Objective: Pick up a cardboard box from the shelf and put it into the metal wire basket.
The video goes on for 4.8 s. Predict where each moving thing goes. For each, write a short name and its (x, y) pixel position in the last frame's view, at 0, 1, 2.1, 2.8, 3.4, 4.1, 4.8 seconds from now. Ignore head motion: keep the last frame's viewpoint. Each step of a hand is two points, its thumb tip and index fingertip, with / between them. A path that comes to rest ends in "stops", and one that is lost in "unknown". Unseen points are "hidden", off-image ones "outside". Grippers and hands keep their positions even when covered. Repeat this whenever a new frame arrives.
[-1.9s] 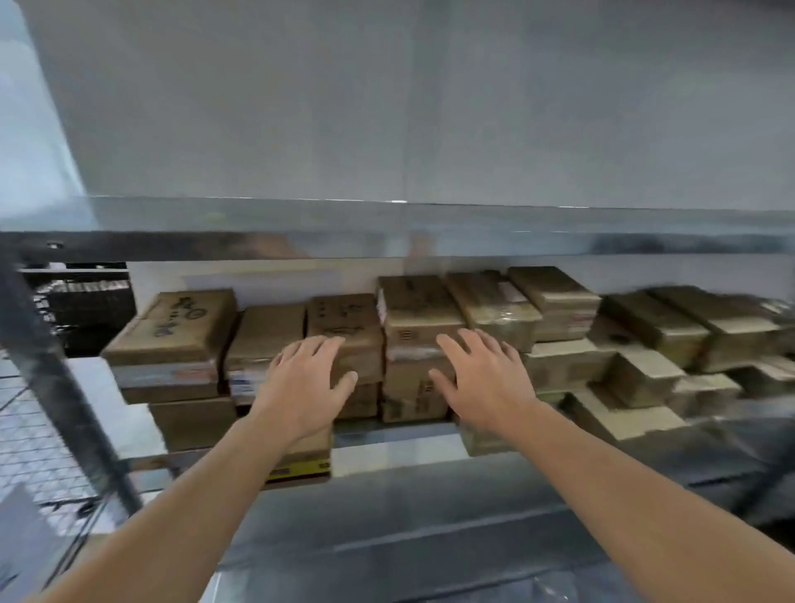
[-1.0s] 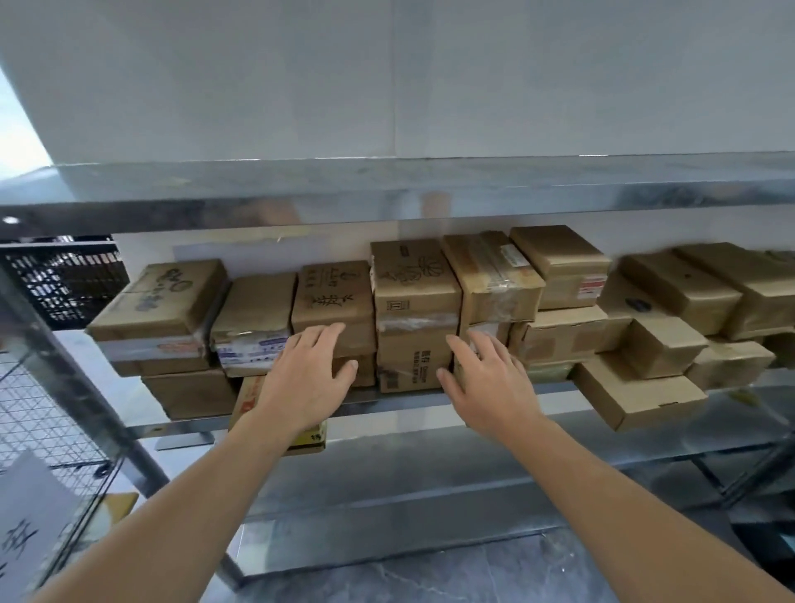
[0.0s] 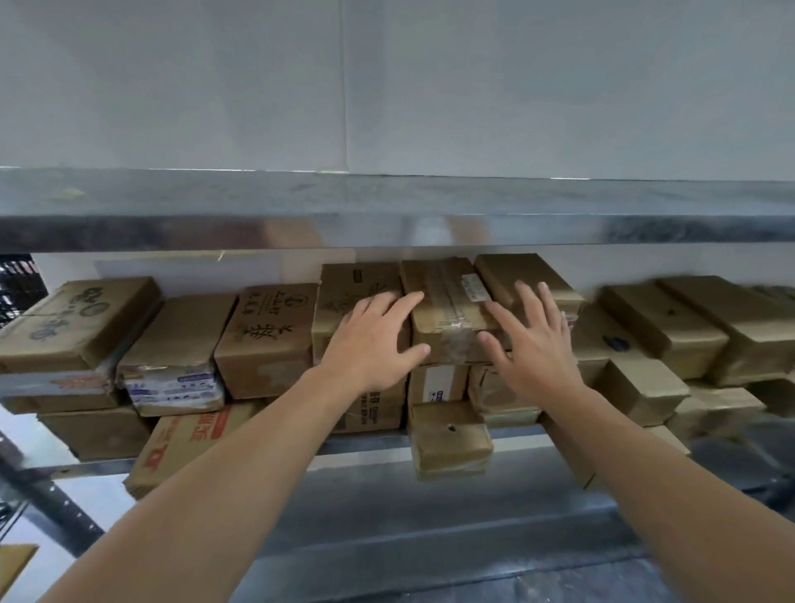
long taped cardboard box with blue note: (447, 307) (467, 300) (132, 514) outside outside outside outside
left hand: (427, 342)/(417, 286) (451, 331)/(448, 291) outside/(99, 536) outside outside outside outside
right hand: (481, 330)/(488, 300) (516, 335)/(508, 301) (198, 576)/(208, 490) outside outside outside outside

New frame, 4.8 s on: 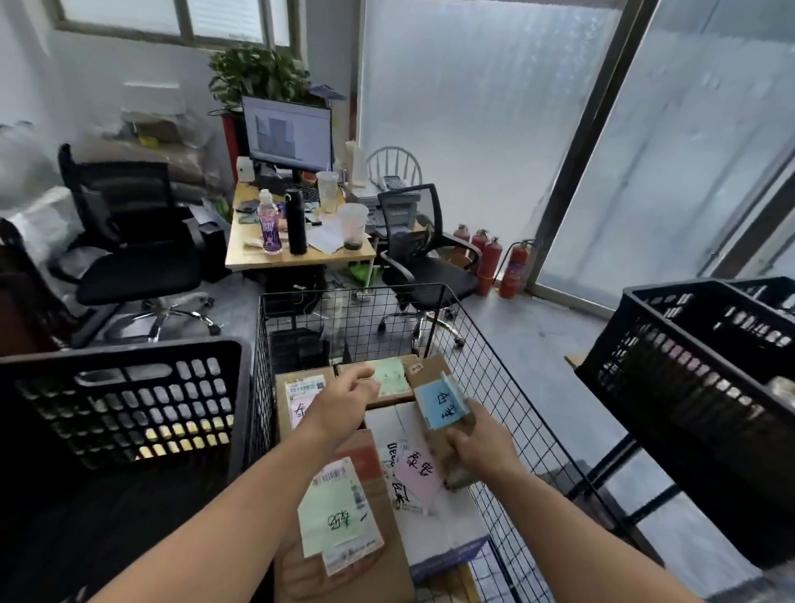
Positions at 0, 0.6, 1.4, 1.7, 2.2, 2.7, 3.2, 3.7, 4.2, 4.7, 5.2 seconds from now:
long taped cardboard box with blue note: (443, 416) (384, 402) (417, 505) (418, 593) outside outside outside outside stops
left hand: (375, 374)/(377, 365) (350, 374)/(339, 328) (358, 503)/(360, 383) outside/(399, 494) (342, 564)/(364, 463) (343, 560)/(358, 464) (349, 559)/(350, 489) (354, 552)/(363, 484) (444, 591)/(466, 490) unknown
right hand: (452, 430)/(457, 399) (426, 434)/(421, 388) (486, 493)/(481, 458) (485, 554)/(470, 509) outside/(414, 583) outside outside (395, 596)/(393, 563) outside/(604, 572) unknown

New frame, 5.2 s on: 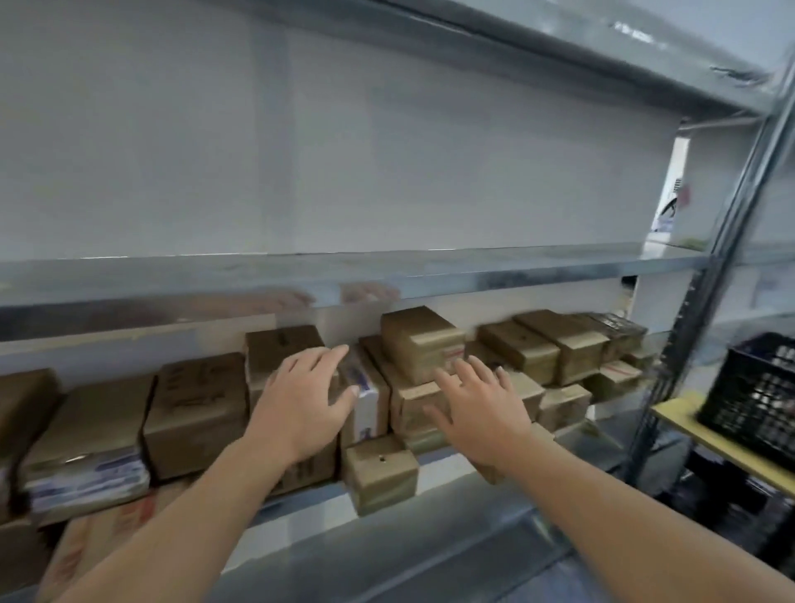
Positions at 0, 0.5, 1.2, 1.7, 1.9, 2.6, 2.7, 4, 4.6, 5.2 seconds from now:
small cardboard box with blue note: (422, 342) (422, 342) (456, 337) (485, 360) (470, 374) outside outside outside outside outside
left hand: (355, 383)/(345, 340) (431, 347)/(413, 314) (466, 335)/(443, 317) (528, 363)/(469, 343) (477, 392)/(449, 369) outside outside outside outside outside
right hand: (425, 401)/(433, 370) (460, 334)/(459, 312) (483, 335)/(477, 317) (531, 363)/(492, 344) (503, 384)/(485, 353) outside/(130, 599) outside outside outside outside

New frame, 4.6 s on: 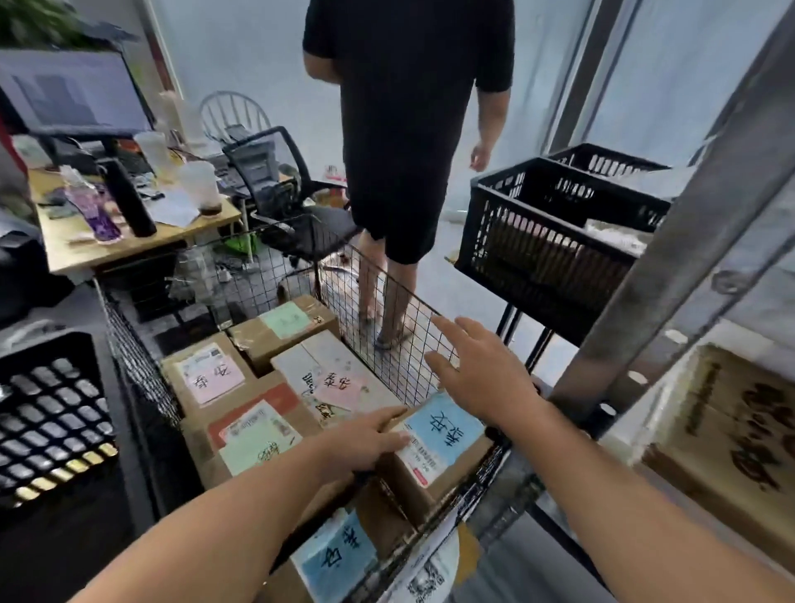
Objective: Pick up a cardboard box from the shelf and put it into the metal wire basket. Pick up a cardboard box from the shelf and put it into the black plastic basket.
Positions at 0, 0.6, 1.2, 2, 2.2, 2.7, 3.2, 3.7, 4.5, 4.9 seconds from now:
small cardboard box with blue note: (437, 448) (431, 474) (434, 472) (434, 472) (434, 472) (434, 472) (434, 472) (434, 472) hidden hidden
printed cardboard box with green note: (733, 435) (733, 435) (733, 435) (733, 435) (745, 469) (763, 452) outside outside hidden hidden
left hand: (405, 438)/(408, 416) (406, 461)/(403, 444) (392, 384)/(413, 340) (776, 521)/(770, 433) (750, 480)/(727, 408) (777, 499)/(760, 434) outside unknown
right hand: (428, 350)/(436, 312) (422, 361)/(430, 320) (476, 435)/(485, 376) outside outside outside outside unknown

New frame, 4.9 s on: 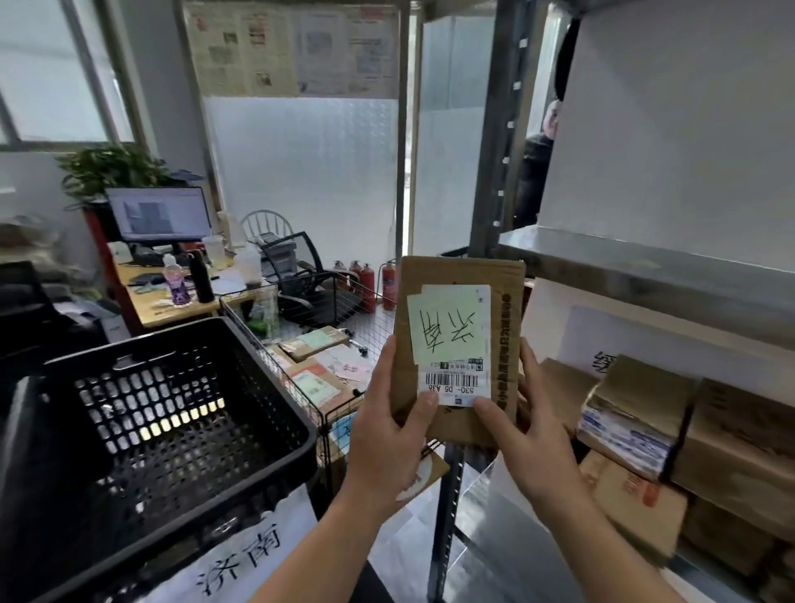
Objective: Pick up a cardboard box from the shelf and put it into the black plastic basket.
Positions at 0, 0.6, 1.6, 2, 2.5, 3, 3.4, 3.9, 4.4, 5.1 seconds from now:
printed cardboard box with green note: (456, 348) (176, 319) (123, 445) (122, 455) (127, 451) stops
left hand: (432, 389)/(394, 334) (122, 356)/(107, 315) (62, 420)/(41, 395) (59, 415)/(44, 397) (47, 409)/(35, 393) (121, 409)/(130, 372) (259, 404)/(270, 371) (560, 564)/(552, 513) (626, 520)/(613, 480) (615, 425)/(613, 385)
right hand: (474, 393)/(521, 330) (188, 343)/(222, 295) (127, 451)/(156, 421) (127, 460)/(158, 428) (134, 435)/(158, 412) (194, 416)/(222, 387) (315, 423)/(347, 398) outside outside/(769, 592) (661, 420)/(670, 413)

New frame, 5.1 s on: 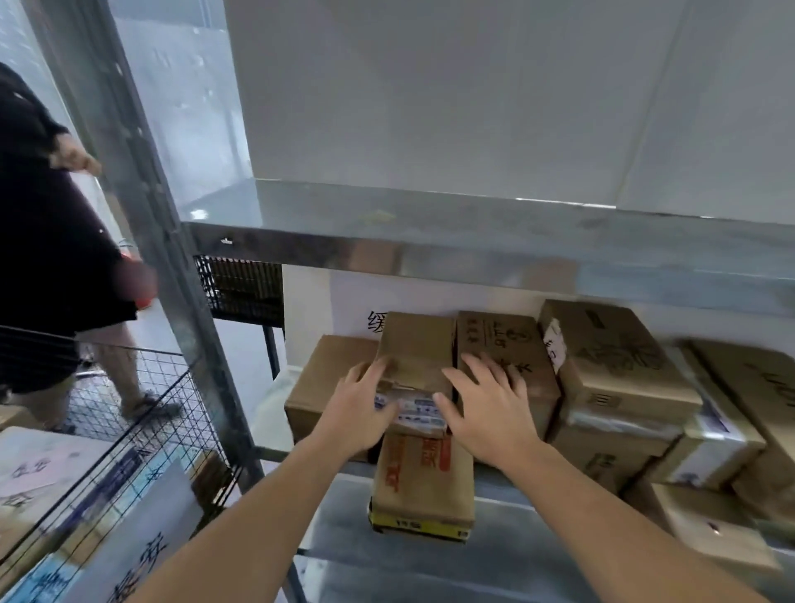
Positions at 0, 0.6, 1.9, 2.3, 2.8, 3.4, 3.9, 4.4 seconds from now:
cardboard box with pink note and purple-white tape: (414, 369) (406, 344) (458, 441) (409, 469) (188, 579) hidden outside outside
left hand: (399, 401)/(388, 355) (386, 394)/(379, 349) (445, 509)/(392, 447) (413, 541)/(343, 479) outside unknown
right hand: (435, 387)/(441, 367) (433, 376)/(432, 339) (512, 487)/(526, 409) (478, 505)/(472, 442) outside/(283, 467) unknown

